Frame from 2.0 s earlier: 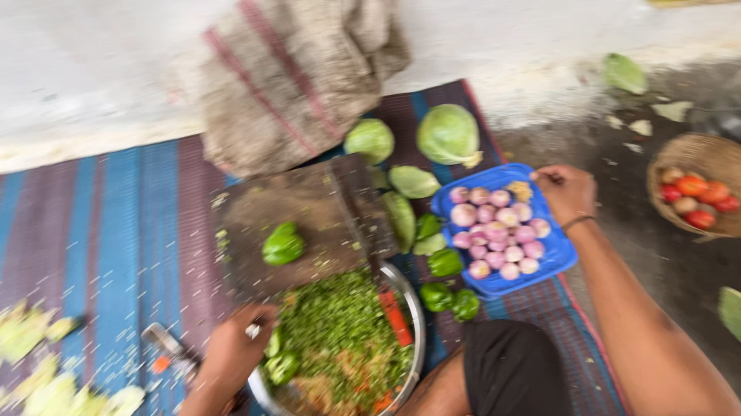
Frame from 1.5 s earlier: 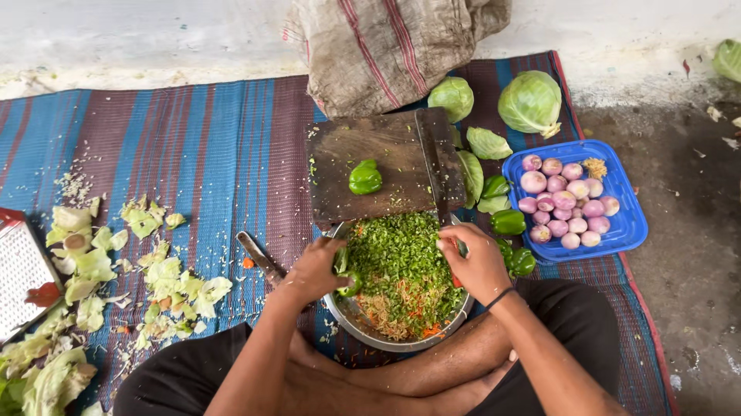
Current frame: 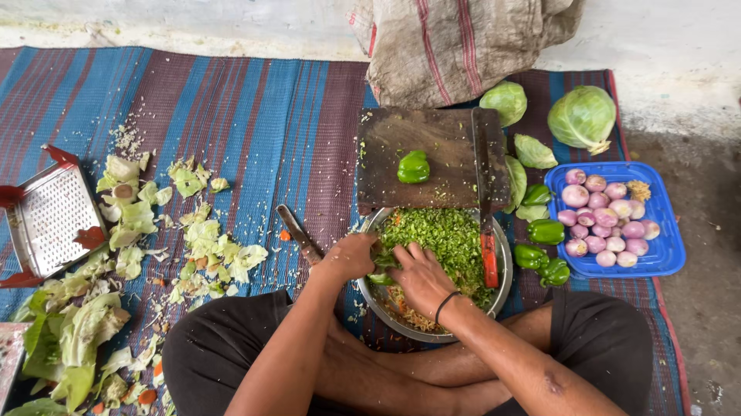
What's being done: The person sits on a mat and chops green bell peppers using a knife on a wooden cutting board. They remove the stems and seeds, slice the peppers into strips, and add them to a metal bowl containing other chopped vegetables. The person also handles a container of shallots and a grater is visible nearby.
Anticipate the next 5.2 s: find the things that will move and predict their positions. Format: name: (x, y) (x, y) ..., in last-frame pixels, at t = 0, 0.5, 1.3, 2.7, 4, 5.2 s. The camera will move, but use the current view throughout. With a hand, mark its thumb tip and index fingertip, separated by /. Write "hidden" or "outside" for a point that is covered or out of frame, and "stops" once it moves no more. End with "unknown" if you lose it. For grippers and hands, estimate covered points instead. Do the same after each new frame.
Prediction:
long knife with red handle: (484, 202) (484, 202) (484, 202) (484, 202) (486, 194) (414, 163)
cut green pepper pieces: (381, 268) (386, 277) (445, 174) (448, 150) stops
green bell pepper: (530, 257) (525, 252) (519, 254) (519, 264) (387, 181) (391, 184)
left hand: (371, 265)/(373, 252) (387, 278)/(380, 263) (433, 176)/(433, 161) (440, 148)/(439, 134) (390, 196)/(388, 162) (392, 198)/(388, 169)
right hand: (415, 280)/(392, 274) (523, 260)/(525, 239) (512, 265)/(518, 245) (558, 250)/(559, 250) (481, 235)/(498, 232) (416, 223)/(428, 223)

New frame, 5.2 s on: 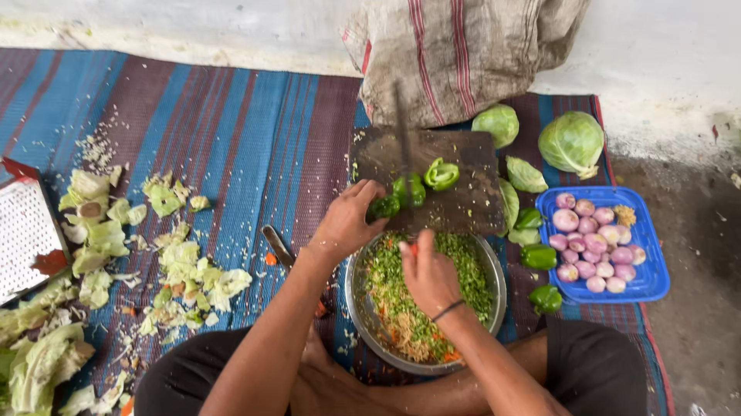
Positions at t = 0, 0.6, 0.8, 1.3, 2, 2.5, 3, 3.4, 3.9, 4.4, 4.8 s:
long knife with red handle: (406, 185) (485, 195) stops
green bell pepper: (383, 207) (409, 227) (407, 226) (406, 216) (331, 241) (334, 218) (193, 213) (191, 231) (276, 230) (206, 225) (232, 240)
green pepper half: hidden hidden (431, 229) (478, 292) (485, 313) stops
left hand: (385, 221)/(381, 192) (404, 241)/(414, 207) (403, 242)/(414, 213) (396, 221)/(403, 197) (335, 204)/(345, 214) (320, 189)/(323, 202) (179, 174)/(198, 188) (179, 178)/(202, 207) (267, 185)/(275, 212) (182, 191)/(195, 204) (228, 195)/(232, 216)
right hand: (407, 245)/(420, 245) (437, 237)/(444, 210) (433, 238)/(433, 222) (482, 293)/(479, 277) (337, 250)/(337, 245) (332, 234)/(331, 229) (264, 247)/(255, 243) (277, 265)/(277, 249) (285, 215)/(274, 225) (277, 226)/(274, 226) (305, 298)/(298, 285)

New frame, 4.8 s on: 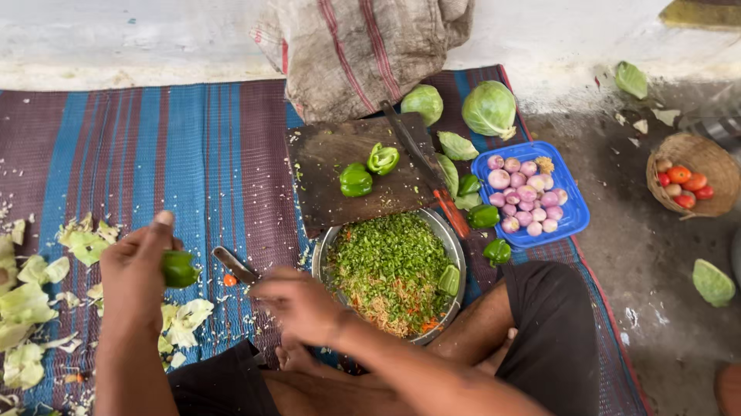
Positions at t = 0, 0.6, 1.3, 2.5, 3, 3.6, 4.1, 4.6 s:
long knife with red handle: (426, 170) (426, 170) (426, 170) (426, 170) (414, 161) (396, 130) (352, 166) (348, 155)
cut green pepper pieces: (383, 159) (383, 159) (390, 152) (401, 140) stops
green bell pepper: (177, 269) (327, 170) (382, 165) (379, 157) stops
green pepper half: (449, 280) (440, 283) (432, 233) (412, 178) stops
green bell pepper: (484, 216) (484, 216) (484, 216) hidden (314, 201) (302, 212) (335, 205) (337, 219)
left hand: (161, 224)/(171, 245) (320, 146)/(302, 170) (380, 177)/(375, 149) (479, 222)/(484, 203) (337, 204)/(322, 186) (276, 185)/(309, 194) (312, 190)/(325, 186) (323, 194)/(336, 198)
right hand: (271, 311)/(260, 300) (443, 277)/(449, 266) (437, 230)/(442, 224) (515, 216)/(507, 218) (425, 215)/(432, 193) (403, 207)/(394, 215) (355, 211)/(355, 218) (337, 223)/(342, 210)

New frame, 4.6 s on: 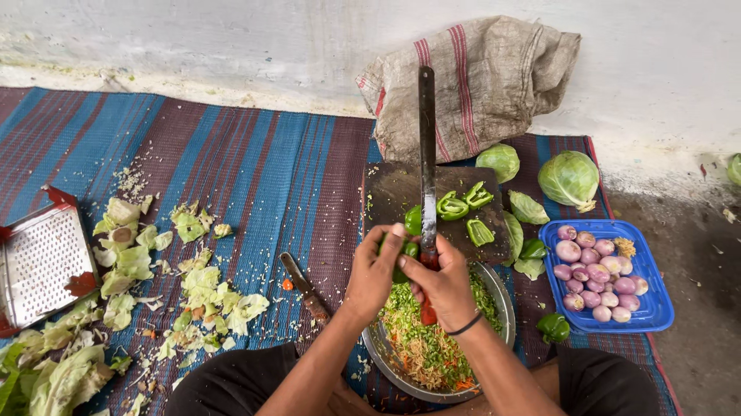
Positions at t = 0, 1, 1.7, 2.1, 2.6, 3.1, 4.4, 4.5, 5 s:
long knife with red handle: (428, 202) (437, 230) (403, 201) (398, 241) (385, 208) (372, 199) (393, 190) (390, 193) (385, 194)
green bell pepper: (401, 257) (369, 235) (394, 240) (382, 226) stops
left hand: (394, 231)/(405, 237) (360, 221)/(380, 220) (387, 219)/(401, 222) (371, 209)/(378, 211) (372, 212)/(373, 206) (365, 211)/(373, 204) (357, 216)/(378, 216) stops
right hand: (401, 260)/(408, 249) (434, 262)/(429, 260) (401, 240)/(399, 253) (399, 221)/(389, 253) (383, 230)/(387, 255) (377, 227)/(388, 254) (367, 242)/(390, 233) (366, 240)/(394, 241) (383, 222)/(395, 241)

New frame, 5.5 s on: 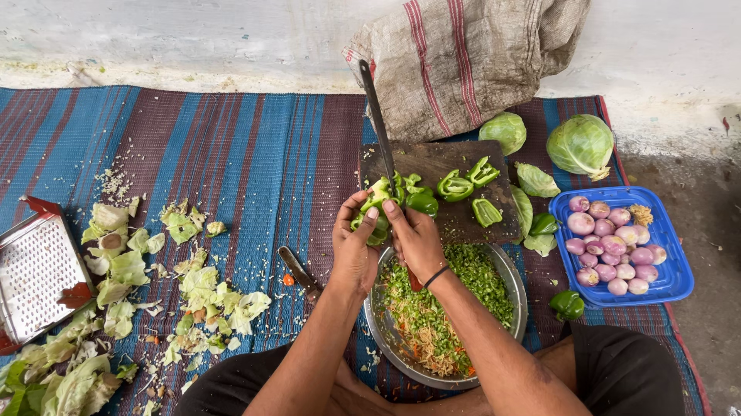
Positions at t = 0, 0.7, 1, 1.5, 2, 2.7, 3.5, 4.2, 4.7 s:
long knife with red handle: (389, 173) (398, 197) (409, 195) (428, 187) (385, 186) (316, 283) (389, 295) (461, 268) (512, 248)
green bell pepper: (374, 211) (363, 200) (377, 203) (386, 209) (362, 214) (235, 215) (321, 211) (286, 218) (445, 264)
left hand: (374, 211)/(366, 196) (368, 208)/(356, 186) (372, 218)/(371, 189) (377, 225)/(380, 189) (340, 233)/(359, 202) (228, 222)/(221, 178) (331, 226)/(321, 194) (294, 224)/(284, 203) (450, 289)/(454, 250)
right hand: (389, 204)/(392, 234) (414, 198)/(400, 243) (424, 194)/(414, 241) (415, 200)/(412, 218) (378, 206)/(380, 214) (318, 293)/(326, 284) (408, 337)/(405, 304) (413, 331)/(419, 292) (495, 286)/(488, 279)

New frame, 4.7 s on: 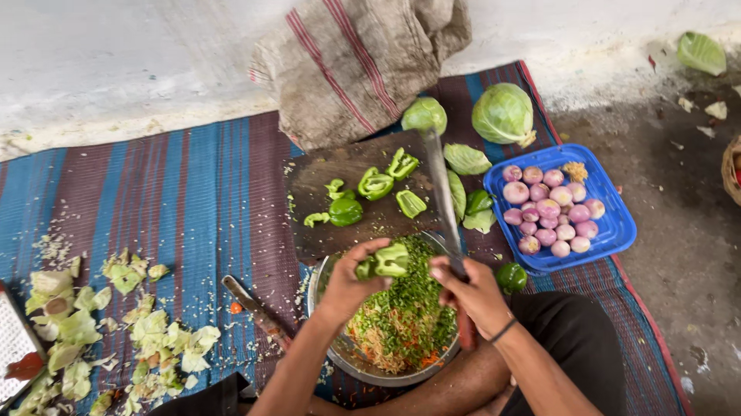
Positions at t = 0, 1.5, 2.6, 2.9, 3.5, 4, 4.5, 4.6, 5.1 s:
long knife with red handle: (448, 231) (573, 210) (319, 223) (289, 221) (313, 211) (328, 233) (347, 261) (351, 261) (492, 223)
green bell pepper: (386, 261) (488, 255) (479, 222) (479, 222) (479, 222) (479, 222) (479, 222) (479, 222) hidden
green bell pepper: (511, 277) (511, 277) (321, 266) (298, 251) (271, 241) (250, 241) (230, 246) (233, 246) (255, 252)
left hand: (391, 285)/(390, 245) (489, 250)/(486, 222) (326, 271)/(333, 247) (306, 256)/(309, 230) (270, 237)/(273, 211) (238, 234)/(243, 213) (215, 238)/(228, 216) (219, 237)/(230, 218) (243, 234)/(262, 218)
right hand: (438, 272)/(433, 267) (547, 220)/(545, 220) (318, 293)/(331, 250) (311, 265)/(324, 246) (308, 240)/(308, 241) (319, 268)/(323, 259) (342, 297)/(343, 281) (347, 297)/(349, 283) (481, 248)/(486, 241)

